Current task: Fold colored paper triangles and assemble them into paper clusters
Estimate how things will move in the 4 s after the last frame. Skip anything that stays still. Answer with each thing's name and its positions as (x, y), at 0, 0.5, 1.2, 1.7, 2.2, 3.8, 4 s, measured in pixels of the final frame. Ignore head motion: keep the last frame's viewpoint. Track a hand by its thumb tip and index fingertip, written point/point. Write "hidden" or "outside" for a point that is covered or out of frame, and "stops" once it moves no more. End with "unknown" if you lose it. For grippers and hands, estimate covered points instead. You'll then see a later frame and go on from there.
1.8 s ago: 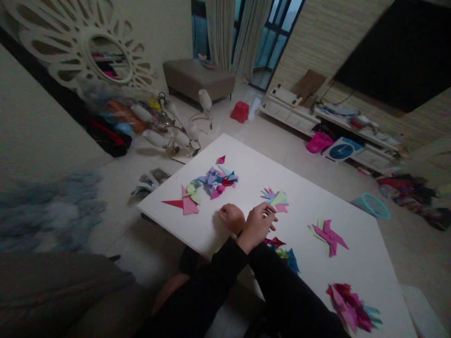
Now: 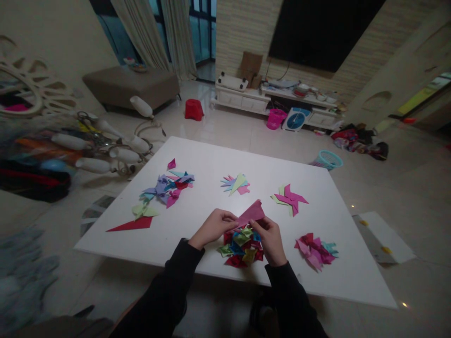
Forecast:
pink folded paper triangle: (251, 214) (252, 209) (249, 209) (233, 186) (240, 182) stops
left hand: (242, 225)/(241, 225) (234, 229)/(235, 221) (242, 224)/(238, 220) (231, 196)/(231, 192) (236, 188)/(237, 184) (128, 231)/(125, 226) unknown
right hand: (250, 219)/(250, 222) (251, 214)/(253, 217) (247, 218)/(250, 221) (256, 219)/(258, 214) (255, 218)/(256, 214) (243, 220)/(243, 221) (242, 221)/(242, 223)

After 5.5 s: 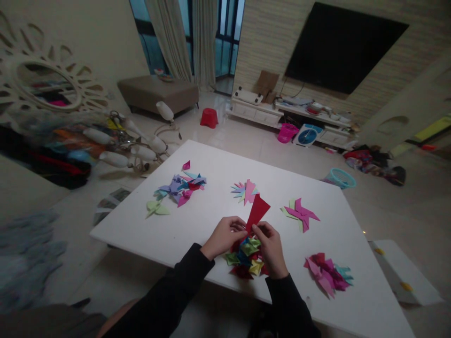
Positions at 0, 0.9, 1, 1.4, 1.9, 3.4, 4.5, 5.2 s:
red folded paper triangle: (257, 211) (253, 211) (254, 211) (266, 207) (251, 189) (247, 188) (249, 191) (249, 191)
magenta origami figure: (184, 197) (184, 197) (184, 197) (184, 197) (184, 197) (184, 197) hidden (251, 228)
left hand: (249, 233)/(247, 229) (254, 228)/(252, 226) (254, 228)/(252, 226) (250, 223)/(253, 222) (245, 220)/(250, 222) (243, 218)/(249, 219) (222, 203)/(227, 203) (247, 217)/(248, 216)
right hand: (253, 224)/(253, 228) (255, 226)/(259, 227) (255, 227)/(259, 227) (266, 219)/(268, 219) (253, 191)/(257, 193) (246, 197)/(241, 195) (219, 209)/(216, 208) (260, 225)/(263, 231)

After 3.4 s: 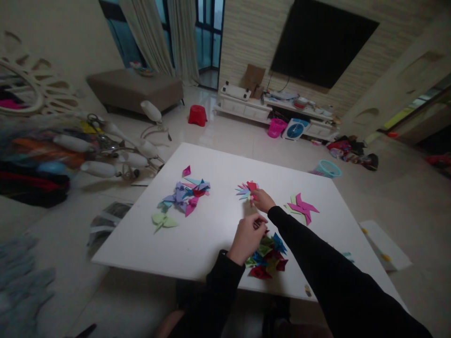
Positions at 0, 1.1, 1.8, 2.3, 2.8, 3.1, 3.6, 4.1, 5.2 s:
magenta origami figure: (190, 206) hidden (269, 230) (266, 230) (270, 230) (271, 227) (269, 230) (268, 231) (274, 234)
left hand: (264, 224)/(269, 224) (243, 212)/(247, 211) (265, 222)/(264, 220) (266, 226)/(267, 225) (270, 228)/(270, 227) (273, 227)/(271, 228) (265, 228)/(266, 227) (265, 227)/(264, 227) (266, 231)/(268, 227)
right hand: (254, 199)/(248, 197) (233, 216)/(231, 215) (278, 227)/(282, 233) (276, 230)/(275, 229) (280, 229)/(278, 229) (275, 231)/(275, 225) (278, 233)/(275, 230) (274, 232)/(270, 227) (279, 229)/(278, 227)

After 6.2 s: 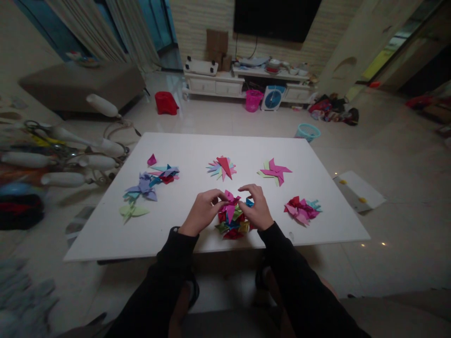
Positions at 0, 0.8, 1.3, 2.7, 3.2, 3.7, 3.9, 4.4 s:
magenta origami figure: (231, 204) (244, 196) (301, 191) (300, 199) stops
right hand: (241, 201)/(238, 193) (250, 197)/(249, 198) (306, 189)/(306, 191) (232, 225)/(232, 227) (232, 227)/(232, 229) (232, 227)/(230, 227) (227, 230)/(228, 232) (213, 258)/(212, 258)

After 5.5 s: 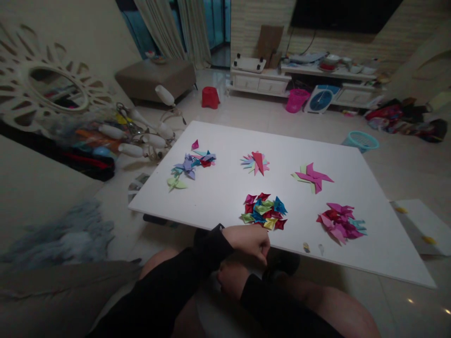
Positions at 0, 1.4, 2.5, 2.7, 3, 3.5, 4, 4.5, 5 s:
light green origami figure: (175, 183) (211, 184) (257, 200) (259, 200) (258, 200) (256, 197) (257, 195) (258, 196) (257, 199)
left hand: (265, 263)/(261, 259) (202, 186)/(205, 179) (255, 198)/(255, 196) (256, 199)/(254, 197) (254, 199)/(252, 197) (251, 195)/(252, 194) stops
right hand: (221, 284)/(221, 285) (230, 249)/(229, 248) (263, 195)/(260, 195) (262, 196)/(258, 195) (262, 198)/(258, 198) (263, 195)/(261, 199) (263, 195)/(263, 199) (265, 200)/(263, 197) (265, 199)/(263, 199)

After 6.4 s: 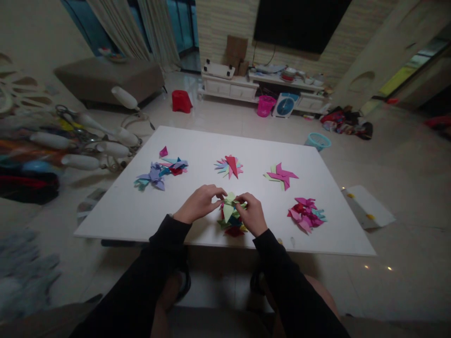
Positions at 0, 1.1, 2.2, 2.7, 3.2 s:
light green origami figure: (228, 206) (291, 200) (292, 204) stops
lavender origami figure: (155, 176) (155, 176) (155, 176) (153, 179) (170, 185)
left hand: (223, 201)/(226, 199) (230, 203)/(225, 206) (187, 190)/(190, 187) (162, 192)/(161, 185) (172, 185)/(172, 182)
right hand: (238, 204)/(235, 204) (299, 199)/(298, 199) (222, 218)/(225, 221) (224, 216)/(224, 220) (227, 212)/(229, 216)

